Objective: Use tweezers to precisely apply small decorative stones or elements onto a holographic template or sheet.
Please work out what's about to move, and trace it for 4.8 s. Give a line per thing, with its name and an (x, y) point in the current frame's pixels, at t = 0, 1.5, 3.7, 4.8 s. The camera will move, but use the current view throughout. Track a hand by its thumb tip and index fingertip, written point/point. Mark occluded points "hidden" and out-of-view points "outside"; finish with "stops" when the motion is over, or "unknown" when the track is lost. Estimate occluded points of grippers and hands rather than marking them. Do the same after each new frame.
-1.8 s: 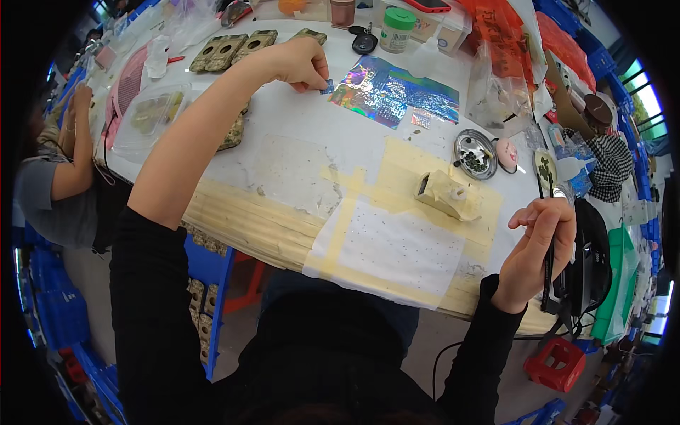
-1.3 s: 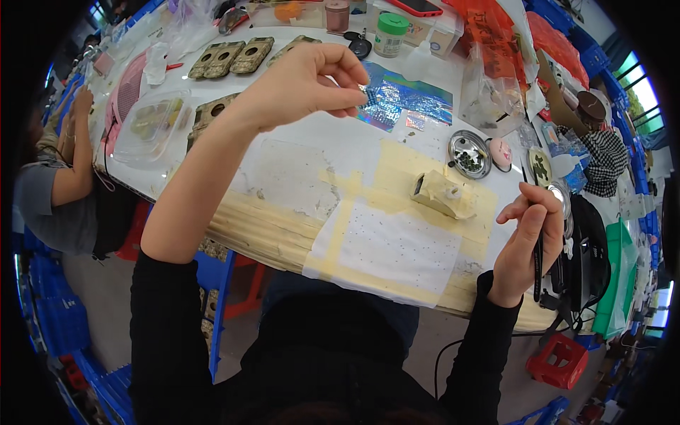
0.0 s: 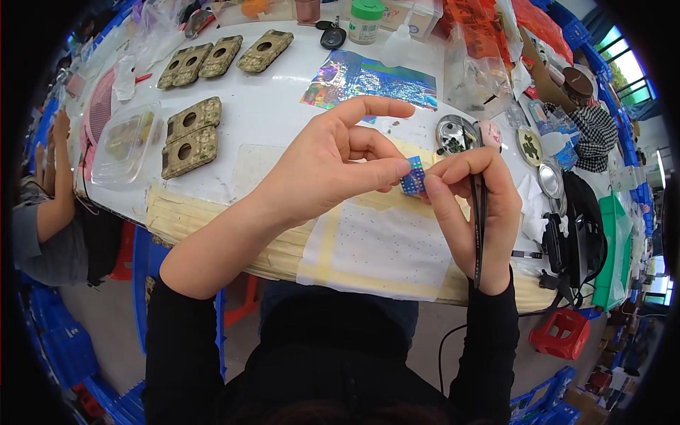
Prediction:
black tweezers: (478, 225) (509, 214) hidden hidden
small holographic sticker piece: (413, 176) (402, 174) (374, 138) (389, 141)
left hand: (405, 170)/(408, 114) (398, 164)/(395, 104) (371, 130)/(368, 110) (382, 133)/(380, 107)
right hand: (429, 183)/(446, 176) (470, 176)/(485, 171) unknown

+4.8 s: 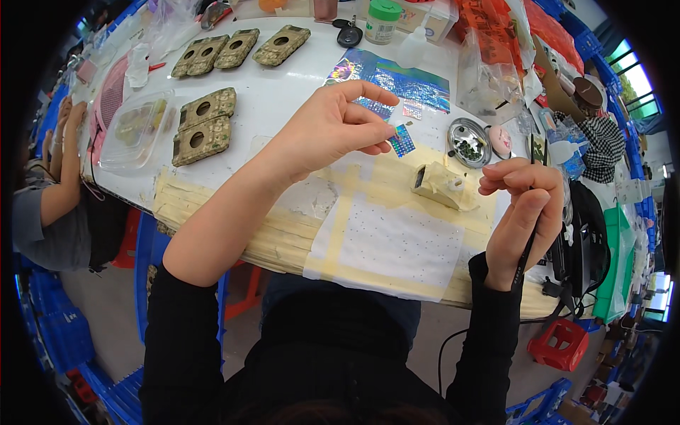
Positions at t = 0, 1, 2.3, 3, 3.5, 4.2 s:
black tweezers: hidden (532, 235) (549, 234) (642, 293) (592, 170) (640, 193)
small holographic sticker piece: (402, 140) (387, 133) (428, 115) stops
stepped blue holographic sticker sheet: (568, 143) (568, 143) (568, 143) (568, 143) (568, 143) (630, 174)
left hand: (397, 131)/(395, 107) (386, 133)/(383, 108) (344, 46)/(351, 55) (345, 58)/(352, 65) (343, 64)/(345, 64) (352, 66)/(355, 65)

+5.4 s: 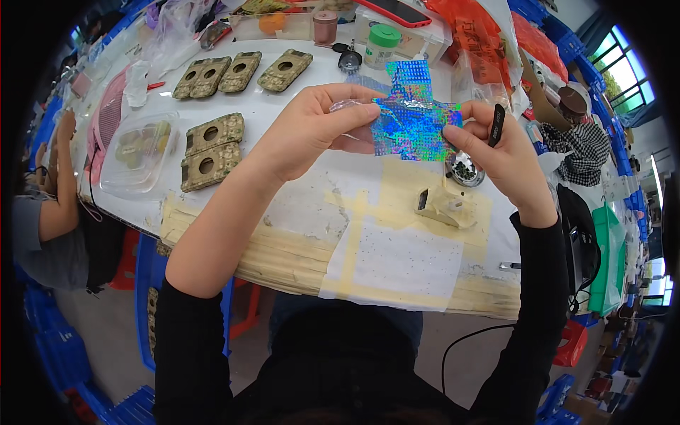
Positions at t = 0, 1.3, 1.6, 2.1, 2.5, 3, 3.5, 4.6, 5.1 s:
black tweezers: (496, 126) (505, 137) (507, 141) (504, 144) (503, 144) (502, 143) (491, 149) (538, 146) (543, 145)
stepped blue holographic sticker sheet: (412, 115) (412, 113) (412, 111) (409, 108) (408, 109) (407, 110) (403, 115) (386, 110) (386, 110)
blue holographic sticker sheet with dark tab: hidden hidden hidden (452, 135) (453, 136) (452, 136) (440, 133) (470, 94) (476, 91)
left hand: (375, 108)/(386, 104) (373, 108)/(379, 100) (372, 107)/(379, 99) (371, 104)/(379, 97) (370, 104)/(380, 97) (373, 102)/(378, 100) (372, 107)/(375, 102) (357, 90)/(365, 103) (357, 90)/(364, 102)
right hand: (447, 133)/(450, 126) (453, 150)/(458, 117) (455, 151)/(460, 122) (453, 154)/(457, 139) (453, 155)/(455, 140) (454, 151)/(455, 142) (446, 145)/(446, 135) (497, 126)/(495, 116) (502, 124)/(499, 114)

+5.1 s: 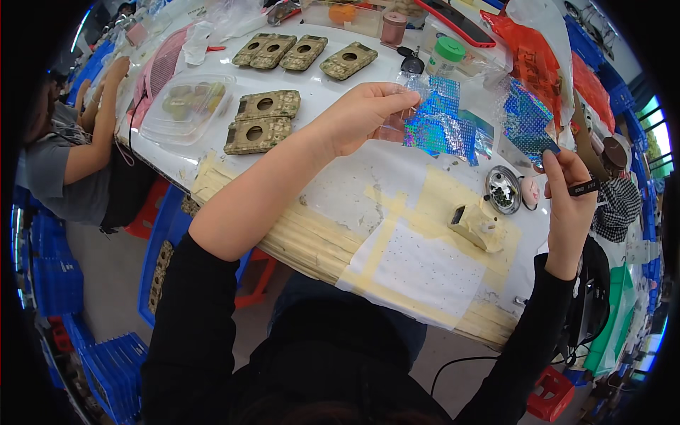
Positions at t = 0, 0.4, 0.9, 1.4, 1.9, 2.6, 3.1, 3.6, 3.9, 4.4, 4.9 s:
stepped blue holographic sticker sheet: (439, 121) (438, 120) (449, 127) (451, 130) (450, 131) (451, 132) (451, 131) (447, 131) (447, 131) (449, 133) (440, 132)
blue holographic sticker sheet with dark tab: (528, 121) (533, 117) (536, 118) (538, 119) (538, 117) (545, 118) (545, 118) (544, 119) (542, 118) stops
left hand: (417, 94)/(422, 108) (416, 94)/(421, 106) (427, 102)/(430, 107) (428, 104)/(431, 110) (426, 104)/(430, 110) (426, 105)/(430, 111) (426, 107)/(430, 110) (425, 107)/(426, 110) (423, 107)/(425, 109) (429, 110)/(429, 110) (422, 110)/(424, 110)
right hand: (547, 158)/(546, 148) (552, 158)/(550, 147) (554, 158)/(552, 149) (553, 159)/(552, 151) (554, 158)/(553, 150) (561, 157)/(558, 149) (561, 157)/(559, 150) (560, 157)/(557, 150) stops

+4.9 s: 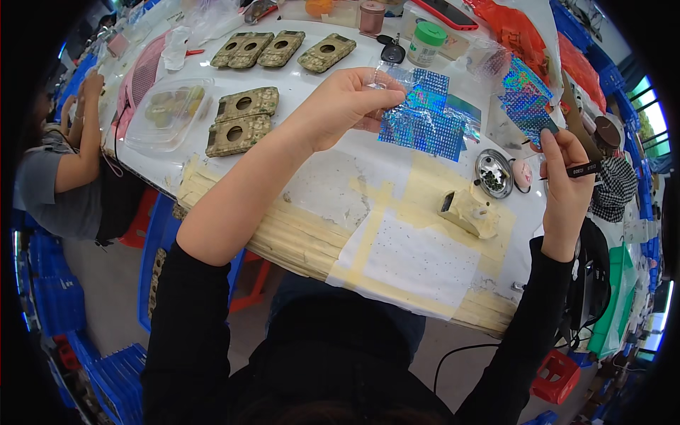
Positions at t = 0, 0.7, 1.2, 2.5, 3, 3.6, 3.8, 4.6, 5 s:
black tweezers: (580, 170) (573, 172) (551, 188) (534, 192) (533, 191) (525, 196) (524, 196) (536, 276) (501, 273)
stepped blue holographic sticker sheet: (423, 118) (402, 118) (413, 135) stops
blue holographic sticker sheet with dark tab: (526, 99) (509, 107) (464, 132) (446, 131) (447, 134) (448, 132) (446, 131) (413, 166) (414, 168)
left hand: (403, 96)/(405, 96) (389, 105)/(385, 86) (452, 142)/(465, 124) (434, 141)/(449, 137) (416, 116)/(446, 135) (412, 111)/(444, 127) (408, 107)/(443, 124) (425, 182)/(428, 171) (423, 196)/(426, 164)
right hand: (546, 137)/(543, 129) (532, 140)/(528, 135) (501, 162)/(494, 157) (486, 168)/(476, 168) (487, 165)/(480, 170) (487, 165)/(482, 169) (488, 165)/(483, 169) (593, 330)/(513, 231) (542, 355)/(486, 246)

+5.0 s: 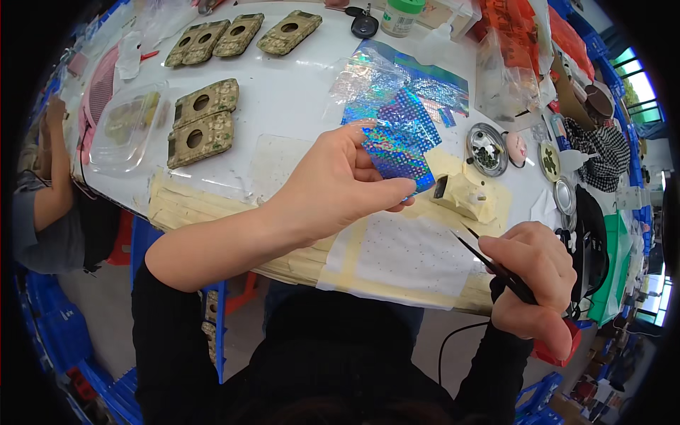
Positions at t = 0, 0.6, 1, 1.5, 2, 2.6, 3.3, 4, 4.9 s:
black tweezers: (508, 276) (464, 263) (470, 257) (470, 259) (473, 260) (482, 258) stops
left hand: (414, 188)/(413, 148) (413, 194)/(415, 145) (415, 193)/(413, 147) (412, 191)/(406, 137) (418, 190)/(405, 140) (415, 190)/(410, 139) (416, 188)/(417, 150) (411, 191)/(406, 129) (407, 193)/(401, 131)
right hand: (551, 365)/(489, 241) (433, 241)/(437, 210) (442, 231)/(442, 201) (444, 231)/(441, 201) (447, 231)/(441, 204) (449, 229)/(444, 203) stops

